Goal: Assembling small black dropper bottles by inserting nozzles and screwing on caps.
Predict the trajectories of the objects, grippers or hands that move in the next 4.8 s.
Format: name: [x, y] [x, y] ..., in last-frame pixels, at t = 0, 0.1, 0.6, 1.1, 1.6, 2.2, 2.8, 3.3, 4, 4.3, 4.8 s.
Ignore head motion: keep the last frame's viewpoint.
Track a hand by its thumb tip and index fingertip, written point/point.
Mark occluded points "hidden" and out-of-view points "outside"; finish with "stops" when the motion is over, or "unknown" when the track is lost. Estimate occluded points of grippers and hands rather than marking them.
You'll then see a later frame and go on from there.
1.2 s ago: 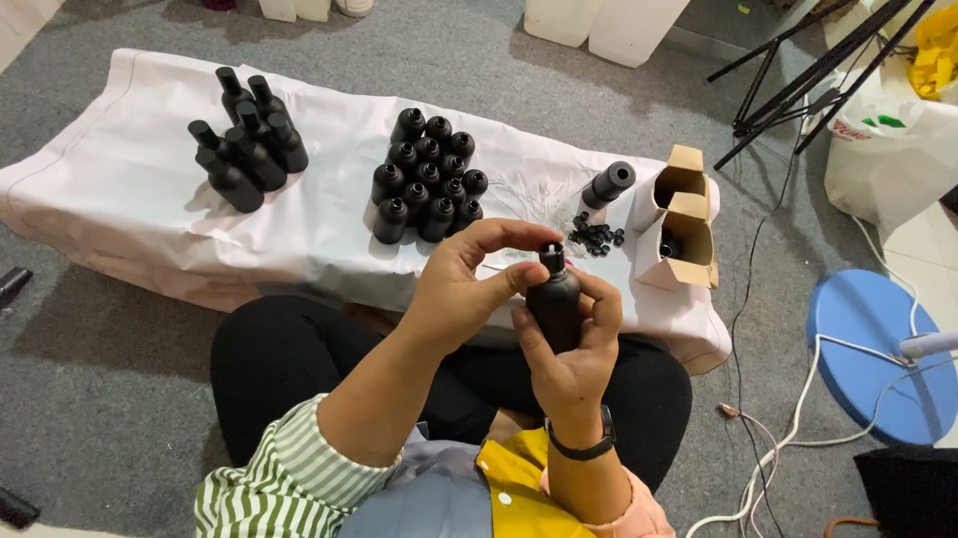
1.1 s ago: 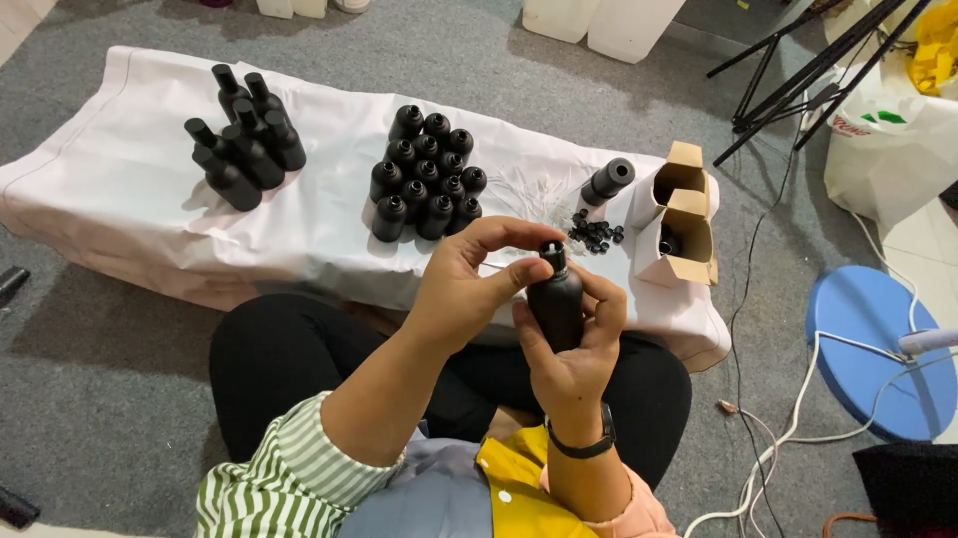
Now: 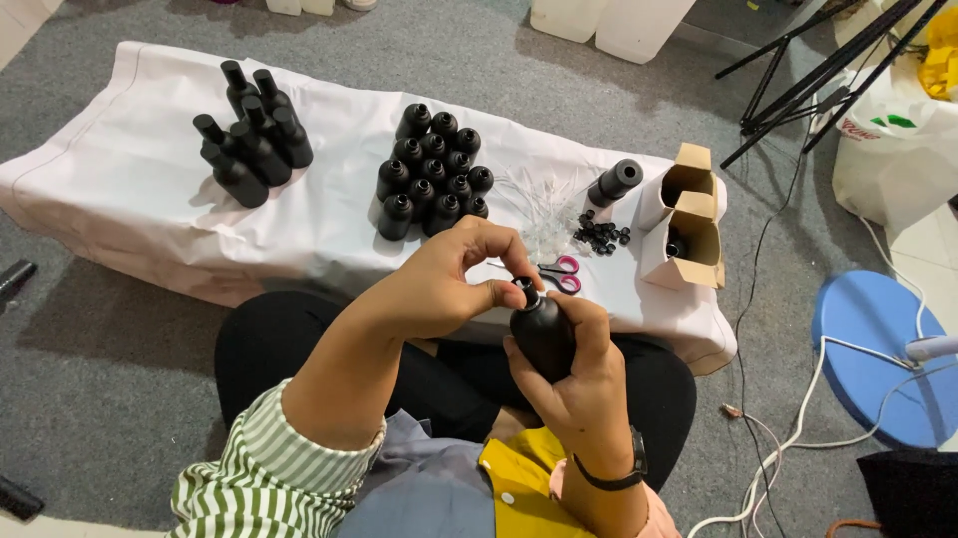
small black bottle with nozzle: [542, 332] [541, 333] [534, 279] [504, 278] [507, 283] [469, 293] [410, 284] [416, 256] [456, 280] [464, 295] [470, 299]
black cylindrical capping tool: [614, 184] [614, 184] [614, 184] [614, 184] [614, 184] [614, 184] [602, 178] [611, 211] [536, 288] [538, 295] [541, 300]
left hand: [516, 305]/[519, 287] [513, 306]/[519, 291] [540, 302]/[556, 260] [531, 317]/[531, 254] [512, 311]/[504, 261] [477, 322]/[472, 277] [428, 300]/[422, 273] [430, 278]/[425, 235] [477, 309]/[475, 262] [482, 329]/[471, 291] [484, 327]/[475, 283]
right hand: [514, 352]/[557, 301] [512, 357]/[554, 304] [516, 316]/[565, 269] [543, 288]/[561, 247] [550, 284]/[548, 267] [507, 303]/[505, 281] [607, 186]/[606, 157] [621, 231]/[594, 213] [553, 293]/[529, 255] [560, 294]/[541, 260] [557, 308]/[546, 265]

